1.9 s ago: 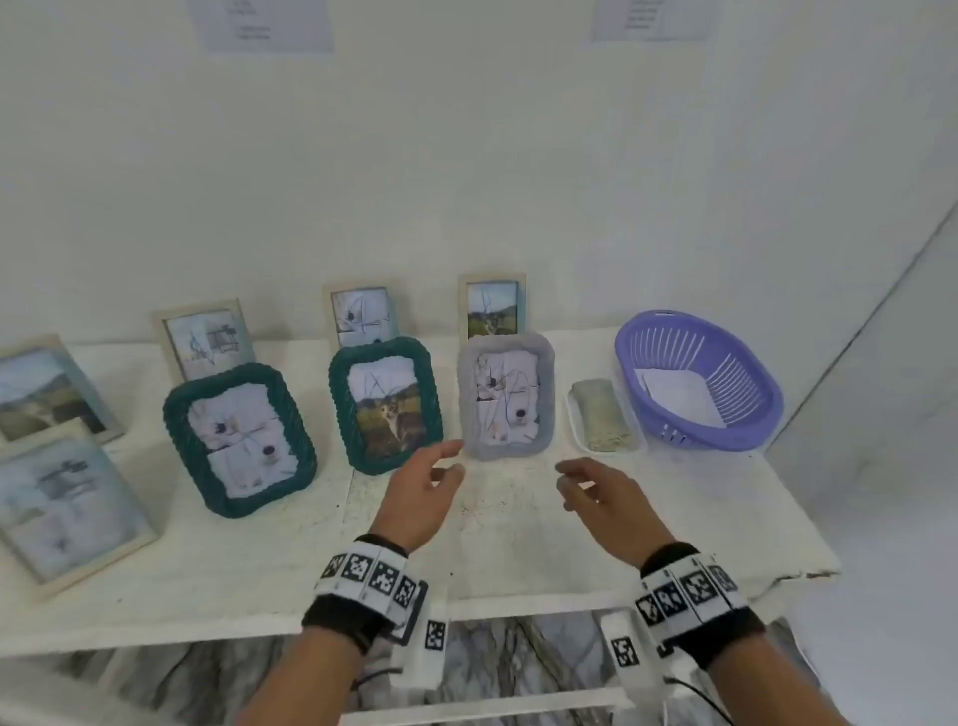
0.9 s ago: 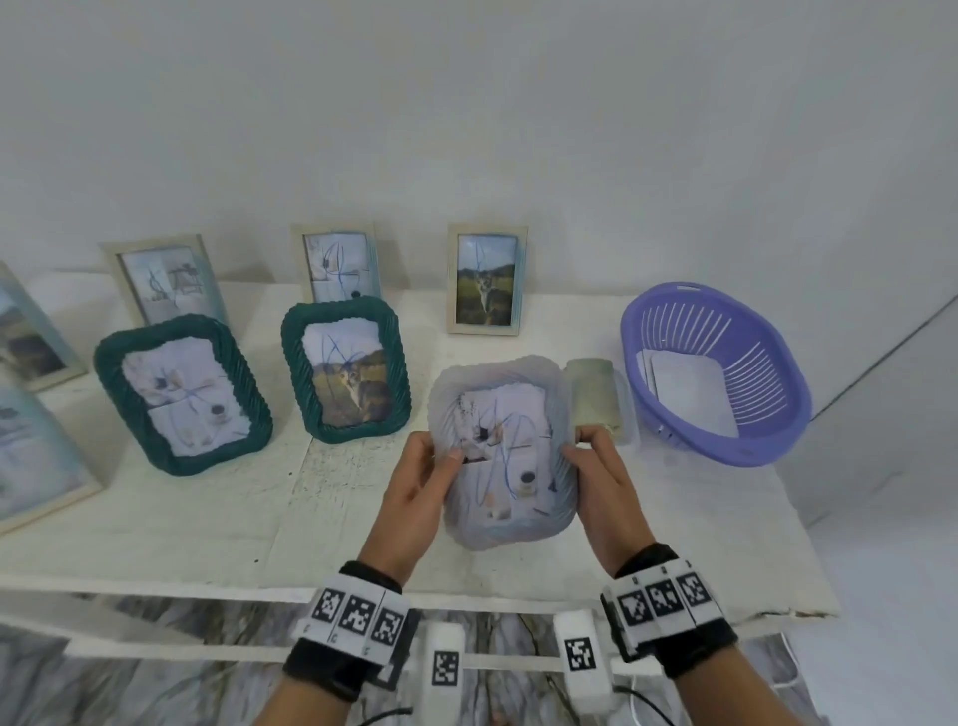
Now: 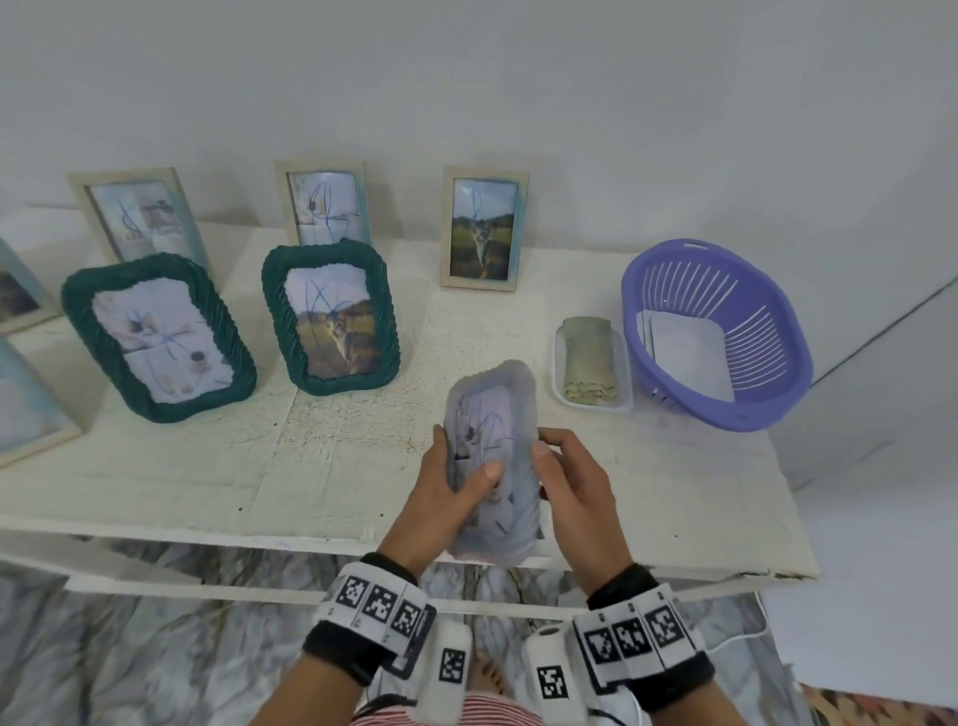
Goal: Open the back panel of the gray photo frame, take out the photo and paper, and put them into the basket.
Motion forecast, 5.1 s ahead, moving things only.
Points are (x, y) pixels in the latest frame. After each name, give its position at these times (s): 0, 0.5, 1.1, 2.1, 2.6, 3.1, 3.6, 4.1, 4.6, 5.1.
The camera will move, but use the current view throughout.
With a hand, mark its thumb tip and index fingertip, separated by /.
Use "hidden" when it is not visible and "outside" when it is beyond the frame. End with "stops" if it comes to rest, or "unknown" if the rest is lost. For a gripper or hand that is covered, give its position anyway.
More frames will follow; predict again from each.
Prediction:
gray photo frame: (493, 461) (462, 460) (484, 476) stops
printed collage photo: (485, 457) hidden hidden hidden hidden hidden hidden hidden hidden (408, 487)
left hand: (500, 457)/(441, 417) (463, 431)/(503, 434) (434, 454)/(428, 436) (472, 474)/(428, 423) (482, 456)/(456, 410) (484, 503)/(438, 414) (479, 514)/(432, 421) (456, 522)/(431, 430) (438, 519)/(442, 458) (431, 519)/(441, 467)
right hand: (538, 447)/(523, 443) (501, 446)/(494, 442) (540, 464)/(530, 450) (501, 471)/(505, 423) (495, 480)/(504, 431) (513, 494)/(511, 474) (553, 532)/(534, 544) (542, 539)/(509, 515) (484, 526)/(516, 530) (462, 511)/(511, 489)

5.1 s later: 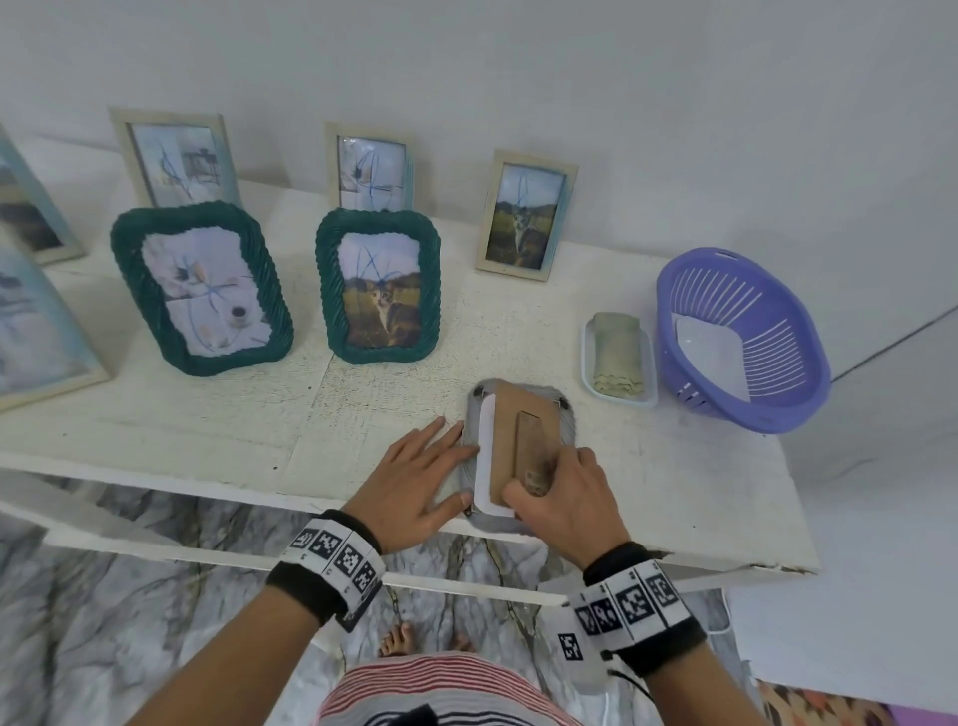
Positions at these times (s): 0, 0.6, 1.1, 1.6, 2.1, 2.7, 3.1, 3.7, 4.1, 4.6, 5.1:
brown cardboard back panel: (525, 445) (597, 453) (628, 481) stops
printed collage photo: (485, 457) (485, 457) (485, 457) (515, 447) (534, 408) (677, 417) (697, 413) (712, 429) (713, 432) (705, 442) (705, 442)
purple plastic basket: (741, 340) (741, 340) (741, 340) (741, 340) (741, 340) (741, 340) (741, 340) (763, 325) (755, 341) (746, 349) (745, 348)
left hand: (470, 492)/(476, 444) (469, 492)/(476, 442) (469, 491)/(476, 442) (470, 490)/(468, 428) (481, 496)/(474, 430) (515, 451)/(508, 416) (620, 441)/(614, 409) (651, 436)/(653, 410) (679, 420)/(658, 399) (683, 359)/(653, 340) (689, 368)/(668, 339)
right hand: (508, 485)/(546, 469) (600, 478)/(623, 474) (526, 503)/(536, 478) (511, 513)/(524, 501) (562, 482)/(555, 454) (687, 471)/(692, 452) (704, 467)/(713, 453) (778, 396)/(790, 370) (758, 435)/(769, 404) (779, 362)/(770, 344) (718, 345)/(716, 318)

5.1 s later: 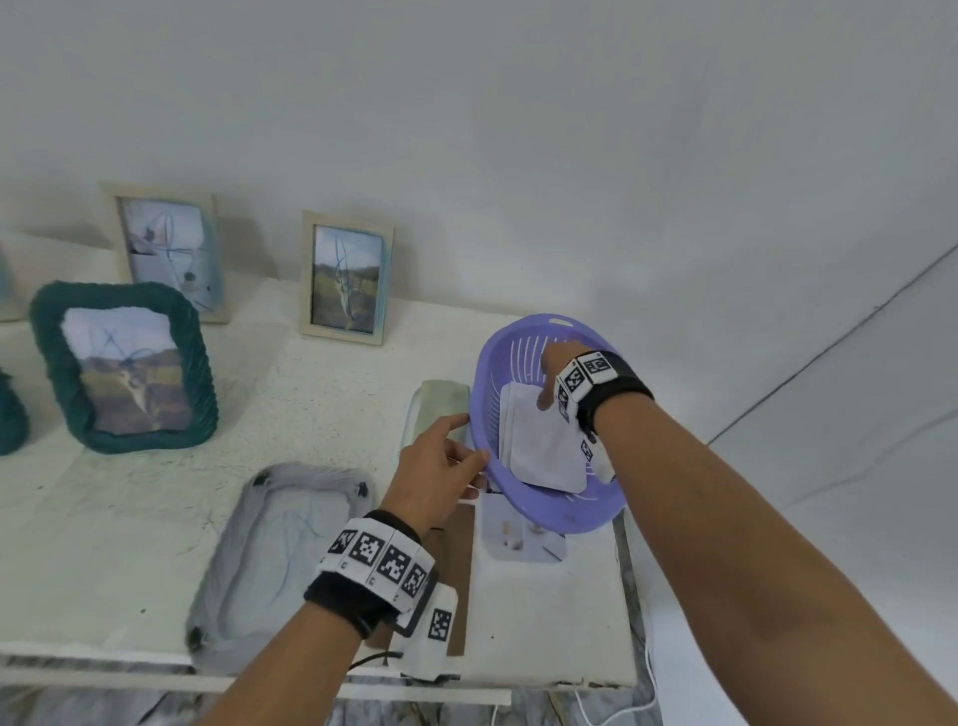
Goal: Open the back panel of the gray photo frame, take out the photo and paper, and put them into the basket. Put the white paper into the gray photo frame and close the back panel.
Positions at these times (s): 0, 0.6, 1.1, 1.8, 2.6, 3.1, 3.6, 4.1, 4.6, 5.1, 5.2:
gray photo frame: (281, 564) (281, 564) (281, 564) (288, 572) (303, 562) stops
brown cardboard back panel: (448, 566) (448, 566) (448, 566) (448, 566) (448, 566) (448, 566) (431, 567) (308, 557) (291, 558) stops
white-backed paper sheet: (546, 439) (546, 431) (510, 367) (264, 534) (170, 594) (138, 606) (54, 620) (54, 620) hidden hidden hidden
left hand: (486, 449)/(474, 414) (488, 447)/(474, 410) (432, 388)/(432, 357) (242, 497)/(251, 485) (225, 566)/(245, 523) (221, 562)/(246, 520) (220, 560)/(246, 519) (220, 563)/(244, 520) (224, 565)/(246, 523) (221, 571)/(253, 525) (228, 590)/(265, 541)
right hand: (550, 414)/(552, 382) (546, 375)/(547, 350) (553, 316)/(538, 303) (375, 529)/(379, 493) (308, 561)/(336, 531) (311, 559)/(336, 531) (393, 582)/(449, 556) (263, 568)/(327, 537) (237, 574)/(308, 527) (250, 571)/(308, 525) (262, 569)/(308, 524)

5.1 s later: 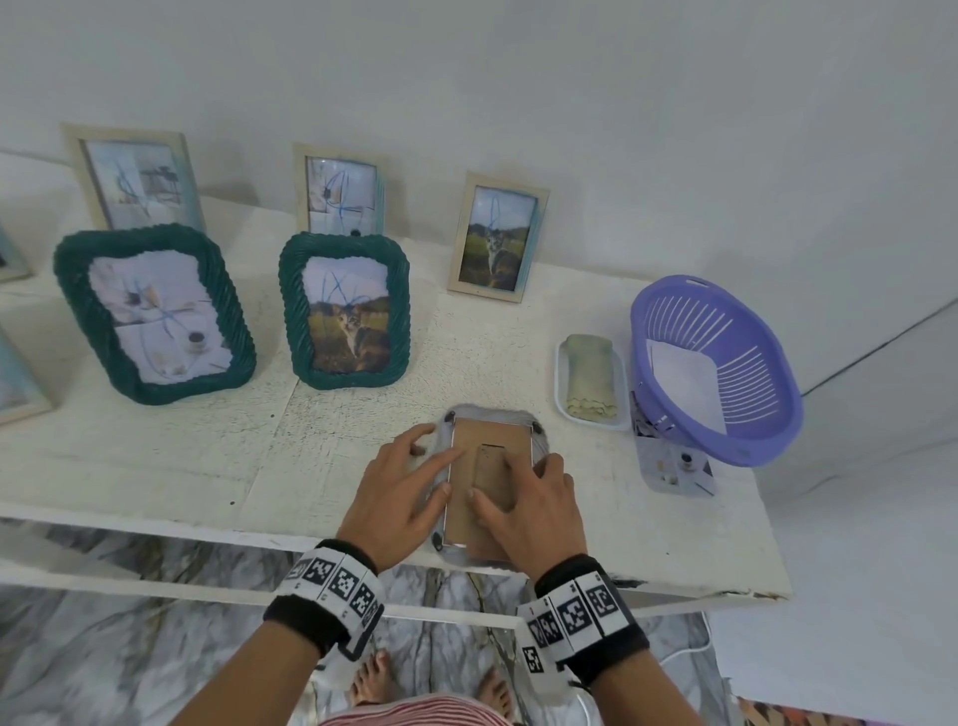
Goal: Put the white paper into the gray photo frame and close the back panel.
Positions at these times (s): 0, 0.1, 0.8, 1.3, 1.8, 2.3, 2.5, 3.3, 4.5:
left hand: (448, 487)/(461, 451) (461, 501)/(474, 466) (486, 521)/(487, 474) (486, 521)/(487, 473) (486, 521)/(487, 472) (487, 522)/(488, 470) (461, 513)/(460, 480) (446, 550)/(445, 547) (494, 505)/(490, 471)
right hand: (472, 488)/(503, 454) (481, 487)/(503, 453) (554, 567)/(532, 559) (536, 560)/(541, 558) (537, 557)/(538, 559) (525, 559)/(522, 542) (512, 571)/(512, 541) (504, 574)/(510, 538) (535, 459)/(532, 431)

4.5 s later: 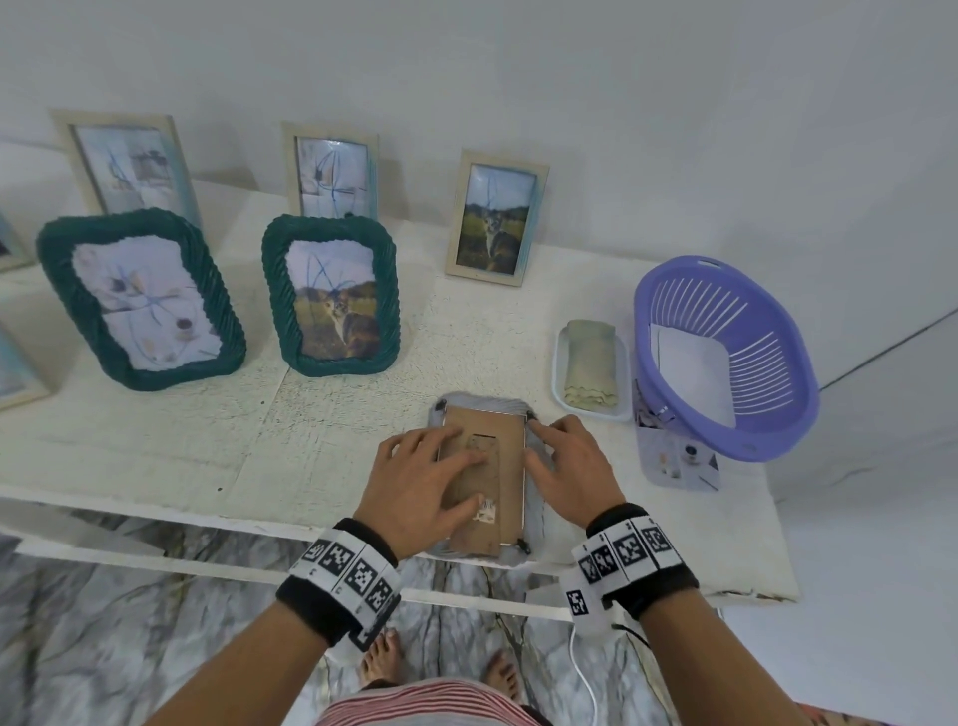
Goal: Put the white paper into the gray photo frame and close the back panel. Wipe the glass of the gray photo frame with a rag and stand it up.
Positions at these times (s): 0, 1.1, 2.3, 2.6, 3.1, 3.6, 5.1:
gray photo frame: (484, 479) (480, 478) (477, 478) (485, 462) (476, 463) (467, 469) (459, 470)
brown cardboard back panel: (482, 479) (479, 479) (477, 482) (491, 458) hidden hidden hidden
white-backed paper sheet: hidden hidden hidden hidden (472, 460) (453, 464) (453, 464)
pale green rag: (590, 364) (590, 364) (590, 364) (590, 364) (590, 364) (587, 358) (479, 414)
left hand: (481, 497)/(481, 461) (462, 437)/(441, 406) (432, 421)/(431, 409) (408, 369)/(446, 374) (417, 450)/(431, 426) (423, 494)/(426, 422) (427, 549)/(426, 429)
right hand: (527, 449)/(527, 421) (497, 489)/(500, 451) (493, 494)/(487, 456) (448, 448)/(485, 439) (523, 455)/(519, 480) (547, 389)/(560, 383) (472, 434)/(468, 420)

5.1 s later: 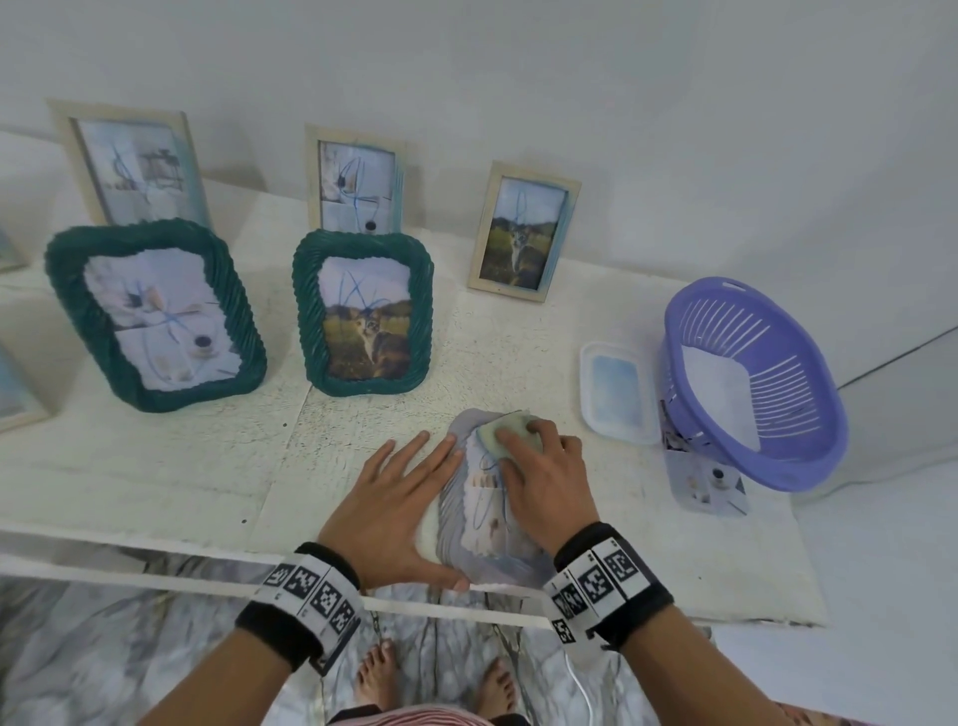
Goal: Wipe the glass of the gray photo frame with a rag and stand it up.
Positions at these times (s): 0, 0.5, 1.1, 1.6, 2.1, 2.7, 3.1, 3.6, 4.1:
pale green rag: (509, 436) (505, 455) (501, 460) (501, 472) (489, 529) (525, 523) (534, 507) (538, 473) (525, 457)
right hand: (508, 461)/(500, 443) (523, 486)/(498, 467) (512, 489)/(495, 477) (515, 502)/(492, 488) (507, 555)/(476, 543) (550, 545)/(518, 537) (558, 543)/(532, 520) (566, 505)/(549, 502) (543, 487)/(525, 471)

